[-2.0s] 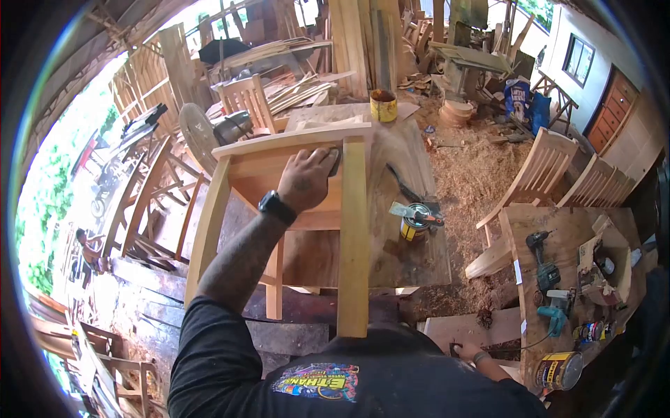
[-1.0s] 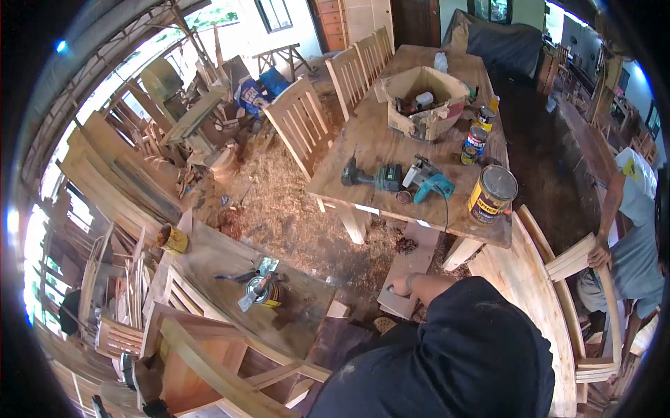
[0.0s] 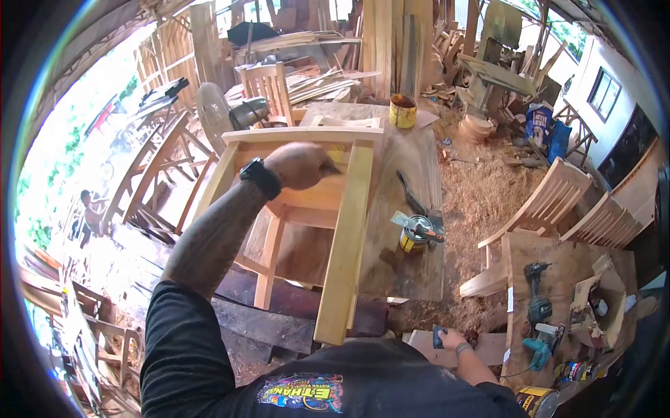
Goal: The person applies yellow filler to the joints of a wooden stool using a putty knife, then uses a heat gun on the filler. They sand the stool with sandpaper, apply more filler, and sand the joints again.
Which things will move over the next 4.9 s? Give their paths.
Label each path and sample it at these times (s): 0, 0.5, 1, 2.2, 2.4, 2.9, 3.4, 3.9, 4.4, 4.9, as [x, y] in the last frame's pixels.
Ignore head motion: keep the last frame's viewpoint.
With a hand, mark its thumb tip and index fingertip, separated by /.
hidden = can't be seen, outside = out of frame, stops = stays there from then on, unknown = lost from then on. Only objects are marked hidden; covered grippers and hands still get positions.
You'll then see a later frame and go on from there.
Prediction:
black flat putty scraper: [330, 168] [337, 142] [343, 152] [326, 141] [340, 158] [335, 170] [332, 156] [340, 141] stops
left hand: [325, 168]/[327, 167] [327, 141]/[336, 139] [343, 159]/[346, 146] [319, 144]/[329, 138] [331, 160]/[341, 153] [328, 173]/[341, 167] [325, 157]/[329, 154] [328, 141]/[337, 139] [329, 141]/[342, 136] [343, 148]/[353, 147]

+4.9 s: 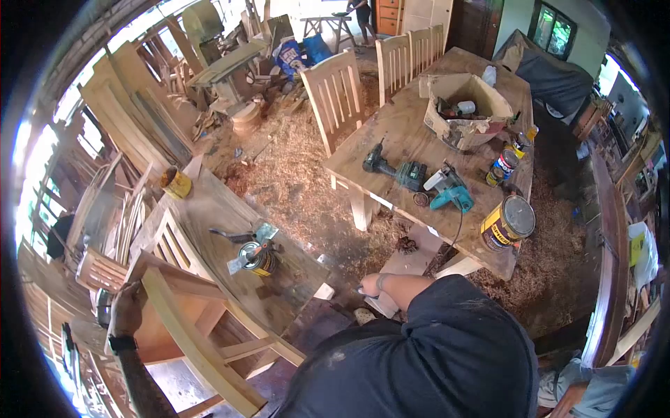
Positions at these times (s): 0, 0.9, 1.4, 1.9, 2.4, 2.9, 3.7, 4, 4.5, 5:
black flat putty scraper: [134, 288] [138, 287] [139, 290] [147, 308] [133, 294] [127, 299] hidden hidden [210, 363] outside
left hand: [135, 295]/[140, 285] [134, 298]/[136, 288] [140, 299]/[143, 291] [148, 318]/[148, 303] [131, 304]/[132, 293] [127, 305]/[131, 294] [141, 297]/[137, 290] [144, 279]/[143, 275] [205, 365]/[198, 356] outside
right hand: [357, 292]/[364, 291] [359, 294]/[365, 291] [362, 296]/[367, 293] [351, 297]/[360, 295] [356, 294]/[365, 291] [360, 296]/[368, 294] [336, 294]/[342, 289] [303, 312]/[309, 305] [289, 328]/[291, 320] [293, 350]/[292, 341]

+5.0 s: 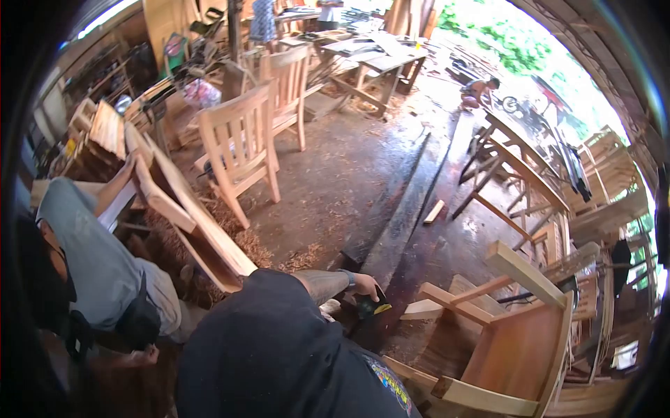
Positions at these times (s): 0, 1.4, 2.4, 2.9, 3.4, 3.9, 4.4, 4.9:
black flat putty scraper: [373, 303] [321, 273] [483, 323] [513, 402] [537, 379] [547, 308] [547, 282] [546, 269]
black flat putty scraper: hidden hidden [462, 406] outside [514, 404] [539, 403] [584, 313] [583, 300]
left hand: [378, 302]/[382, 300] [322, 269]/[329, 262] [473, 324]/[487, 324] [506, 400]/[527, 400] [514, 379]/[539, 381] [541, 307]/[553, 304] [544, 283]/[541, 281] [550, 271]/[545, 268]
right hand: [394, 366]/[395, 371] [362, 347]/[364, 354] outside/[471, 409] outside [515, 414]/[517, 402] [536, 415]/[545, 409] [583, 316]/[586, 314] [575, 304]/[574, 302]

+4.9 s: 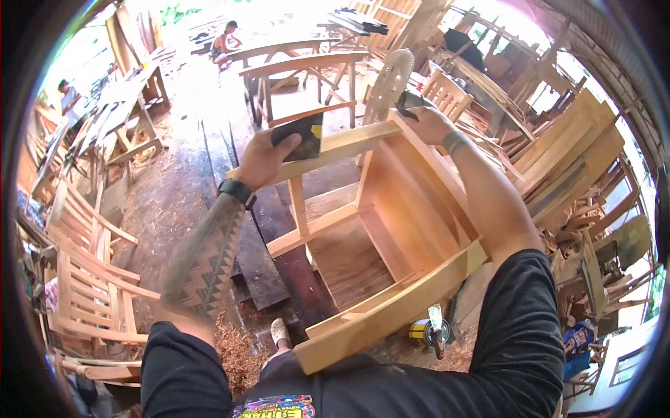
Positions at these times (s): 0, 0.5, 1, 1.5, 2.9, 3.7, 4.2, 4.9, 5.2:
black flat putty scraper: [298, 138] [297, 136] [290, 133] [287, 131] [283, 129] [282, 129] [278, 129] [277, 129] [283, 130]
black flat putty scraper: [410, 106] [427, 124] [404, 107] [406, 105] [439, 142] [438, 141] [473, 187] [459, 159] [476, 179]
left hand: [300, 136]/[301, 136] [293, 136]/[295, 132] [289, 131]/[292, 129] [285, 130]/[287, 128] [276, 128]/[280, 123] [276, 127]/[280, 122] [274, 126]/[275, 123] [272, 127]/[270, 125] [278, 128]/[280, 122]
right hand: [403, 119]/[403, 117] [442, 125]/[445, 122] [411, 107]/[400, 105] [413, 105]/[401, 102] [441, 142]/[435, 132] [444, 143]/[429, 140] [481, 191]/[466, 186] [463, 154]/[453, 147] [479, 182]/[469, 175]

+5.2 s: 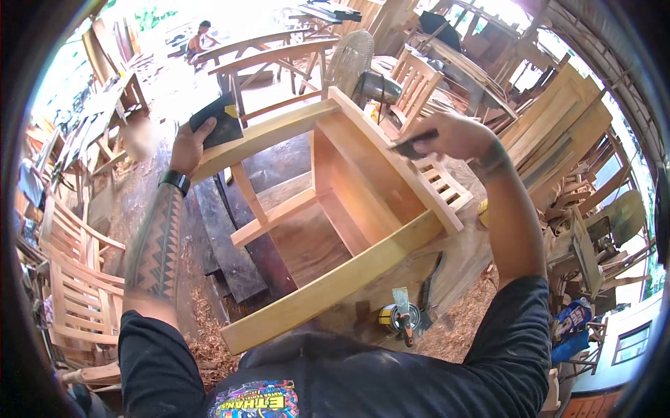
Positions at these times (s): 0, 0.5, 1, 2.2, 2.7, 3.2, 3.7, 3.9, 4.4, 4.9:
black flat putty scraper: [219, 121] [215, 121] [217, 122] [211, 120] [212, 119] [213, 120] [207, 118] stops
black flat putty scraper: [415, 144] [402, 145] [397, 131] [437, 162] [448, 167] [435, 174] [455, 210] [466, 231] [465, 187] [476, 195]
left hand: [212, 120]/[217, 114] [210, 118]/[213, 114] [210, 119]/[210, 117] [207, 131]/[199, 120] [207, 123]/[201, 119] [206, 118]/[202, 116] [202, 136]/[196, 115] [202, 136]/[196, 113] [201, 122]/[197, 117] [202, 130]/[195, 116]
right hand: [416, 146]/[408, 141] [403, 150]/[400, 137] [406, 135]/[392, 130] [439, 159]/[427, 153] [452, 169]/[441, 152] [452, 181]/[440, 170] [465, 217]/[447, 205] [479, 237]/[460, 225] [465, 185]/[459, 176] [476, 202]/[466, 192]

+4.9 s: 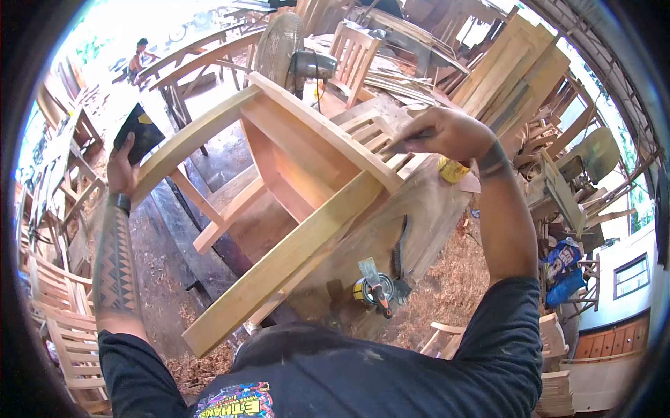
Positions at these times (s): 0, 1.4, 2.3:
black flat putty scraper: [408, 141] [387, 152] [418, 197]
right hand: [409, 149]/[396, 140] [404, 155]/[389, 149] [425, 193]/[423, 181]

